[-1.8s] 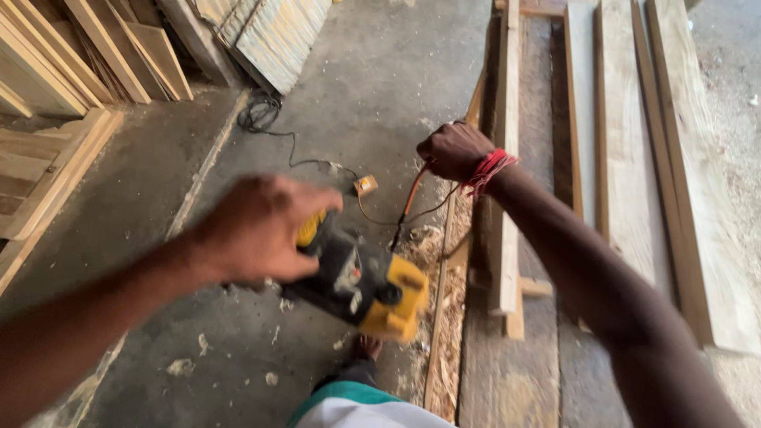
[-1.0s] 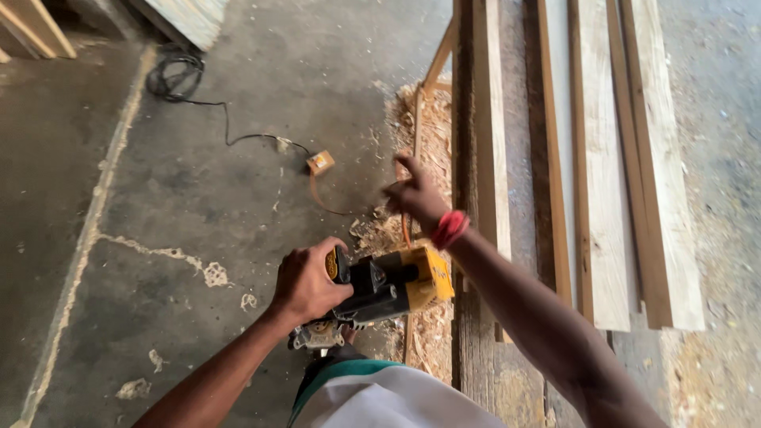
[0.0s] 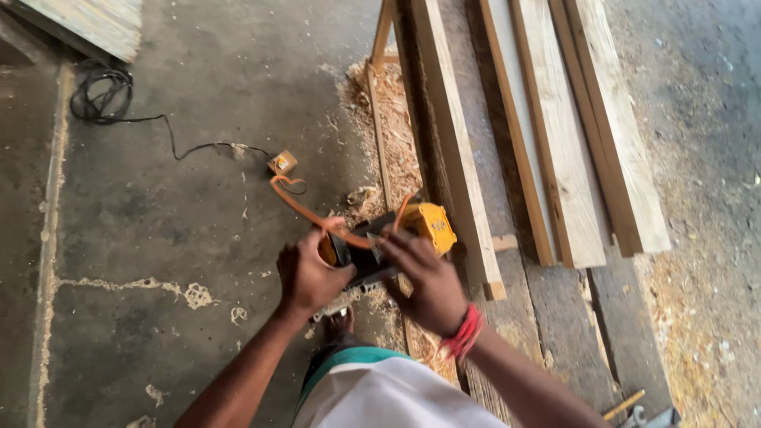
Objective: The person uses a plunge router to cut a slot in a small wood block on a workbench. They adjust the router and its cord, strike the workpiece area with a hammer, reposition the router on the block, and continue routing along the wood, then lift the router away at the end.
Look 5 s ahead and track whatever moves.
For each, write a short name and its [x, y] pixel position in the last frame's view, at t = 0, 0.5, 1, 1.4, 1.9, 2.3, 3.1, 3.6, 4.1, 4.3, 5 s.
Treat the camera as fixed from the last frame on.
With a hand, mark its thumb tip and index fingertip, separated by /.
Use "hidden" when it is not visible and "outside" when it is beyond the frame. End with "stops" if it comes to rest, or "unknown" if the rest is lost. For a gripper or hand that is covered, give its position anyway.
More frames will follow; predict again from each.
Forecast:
yellow and black plunge router: [378, 244] [365, 269] [333, 301] [396, 259] [498, 200] [510, 205] [511, 228] [512, 227] [507, 225] [500, 222] [488, 202]
orange power cord: [339, 233] [408, 198] [400, 210] [400, 210] [400, 210] [400, 210] [475, 162] [470, 143] [457, 188] [449, 194] [374, 218]
left hand: [352, 263]/[340, 220] [318, 284]/[308, 247] [265, 319]/[262, 295] [344, 291]/[350, 280] [434, 212]/[428, 204] [452, 205]/[442, 197] [440, 172]/[432, 172] [454, 158]/[458, 167] [478, 189]/[446, 190] [453, 184]/[436, 195] [429, 186]/[423, 189]
right hand: [395, 280]/[387, 245] [420, 291]/[417, 246] [421, 263]/[415, 250] [498, 217]/[494, 207] [568, 199]/[551, 180] [563, 210]/[549, 185] [554, 228]/[552, 208] [562, 236]/[548, 202] [554, 238]/[544, 196] [548, 228]/[550, 208] [536, 208]/[540, 195]

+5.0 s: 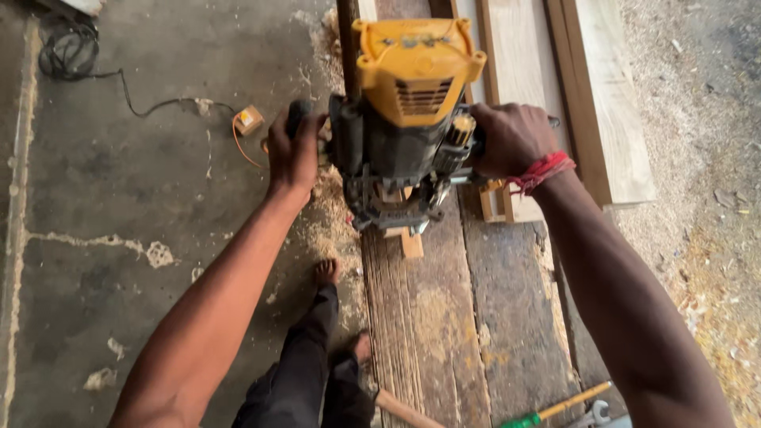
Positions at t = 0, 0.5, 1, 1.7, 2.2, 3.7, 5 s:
yellow and black plunge router: [404, 137] [405, 135] [403, 137] [404, 140] [407, 146] [416, 147] [414, 136]
left hand: [317, 112]/[316, 119] [314, 114]/[319, 125] [313, 118]/[317, 129] [311, 119]/[317, 133] [311, 127]/[318, 140] [321, 123]/[323, 136] [319, 111]/[321, 126]
right hand: [474, 147]/[478, 129] [480, 146]/[478, 133] [476, 151]/[470, 119] [476, 152]/[478, 139] [475, 155]/[482, 144] [488, 155]/[495, 134] [487, 147]/[492, 126]

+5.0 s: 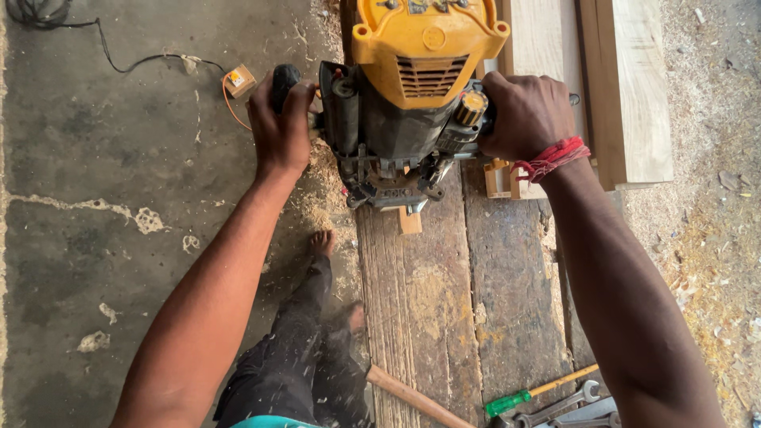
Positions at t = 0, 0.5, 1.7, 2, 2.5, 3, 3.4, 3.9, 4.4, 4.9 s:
yellow and black plunge router: [409, 113] [406, 112] [400, 66] [395, 64] [461, 82] [468, 273] [505, 310] [491, 287] [500, 286] [501, 289]
wooden-handled hammer: [422, 401] [422, 401] [422, 401] [422, 401] [422, 401] [422, 401] [422, 401] [422, 401] outside outside
left hand: [303, 81]/[306, 98] [302, 79]/[304, 96] [298, 37]/[307, 54] [298, 37]/[307, 45] [389, 6]/[382, 43] [523, 173]/[483, 188] [530, 229]/[482, 245] [511, 234]/[499, 241] [512, 233]/[497, 244] [507, 236]/[490, 246]
right hand: [489, 127]/[497, 104] [489, 118]/[497, 102] [479, 93]/[487, 83] [487, 97]/[487, 82] [516, 169]/[523, 165] [500, 349]/[489, 336] [516, 339]/[497, 308] [578, 424]/[564, 405] [468, 425]/outside outside

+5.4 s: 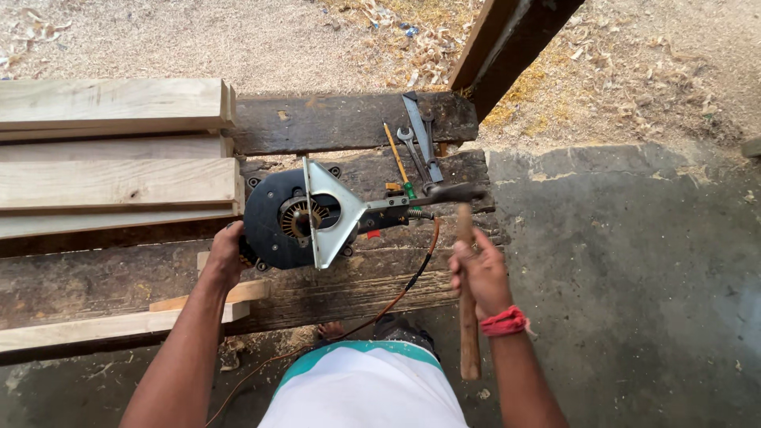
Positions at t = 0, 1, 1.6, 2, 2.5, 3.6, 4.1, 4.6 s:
yellow and black plunge router: [300, 218] [301, 215] [299, 223] [301, 220] [296, 220] [301, 232] [310, 223] [293, 271]
orange power cord: [383, 311] [383, 311] [383, 311] [383, 311] [383, 311] [383, 311] [383, 311] [289, 373]
wooden-handled hammer: [466, 273] [472, 277] [468, 280] [449, 289] [448, 293] [423, 276] stops
left hand: [250, 216]/[261, 226] [255, 209]/[263, 225] [248, 217]/[254, 228] [248, 218]/[255, 226] [245, 218]/[255, 228] [227, 216]/[251, 235] [336, 324]/[354, 332] [306, 315]/[316, 311]
right hand: [456, 244]/[456, 229] [460, 242]/[458, 241] [467, 247]/[462, 244] [440, 261]/[438, 262] [435, 265]/[432, 259] [391, 209]/[372, 210] [372, 244]/[367, 261] [383, 265]/[367, 272]

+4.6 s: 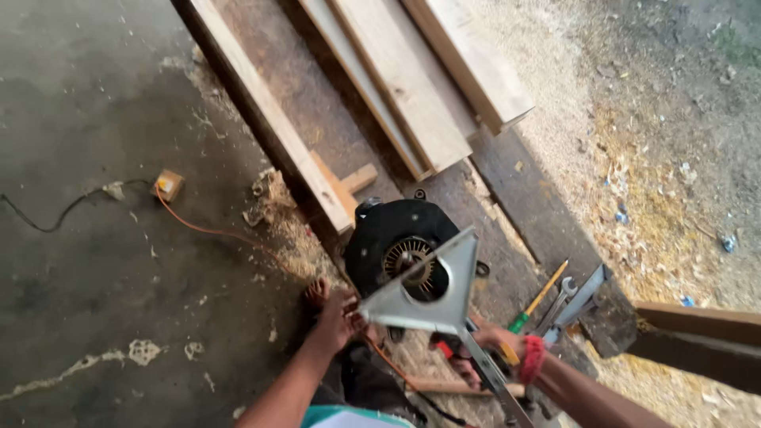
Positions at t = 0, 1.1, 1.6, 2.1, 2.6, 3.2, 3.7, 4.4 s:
yellow and black plunge router: [407, 262] [331, 258] [332, 133] [317, 133] [319, 147] [312, 155] stops
orange power cord: [371, 342] [24, 235] [69, 133] [110, 122] [174, 160] [184, 183] [185, 190] [176, 185]
left hand: [363, 288]/[369, 294] [208, 228]/[242, 216] [229, 120]/[236, 127] [206, 123]/[223, 128] [207, 158]/[191, 132] [198, 158]/[218, 159] stops
right hand: [465, 351]/[443, 333] [439, 322]/[434, 303] [419, 136]/[422, 126] [395, 126]/[368, 98] [387, 118]/[373, 106] [385, 121]/[380, 114] [385, 126]/[384, 115] [388, 135]/[382, 117]

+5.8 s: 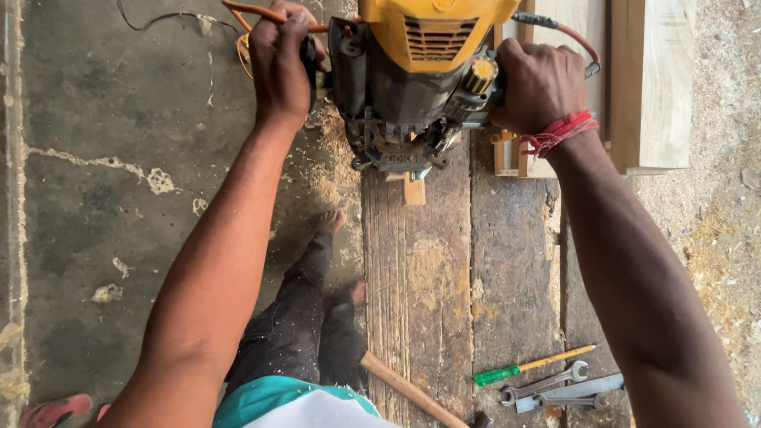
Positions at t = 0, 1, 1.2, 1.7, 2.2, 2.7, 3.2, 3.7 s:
yellow and black plunge router: [416, 81] [419, 72] [421, 68] [422, 61] [419, 58] [426, 56] stops
orange power cord: [264, 12] [267, 6] [269, 3] outside [266, 2] outside stops
left hand: [296, 10]/[312, 30] [300, 5]/[314, 21] [304, 3]/[316, 20] outside/[316, 10] stops
right hand: [500, 96]/[510, 67] [506, 87]/[516, 63] [505, 85]/[520, 66] [513, 81]/[522, 63] stops

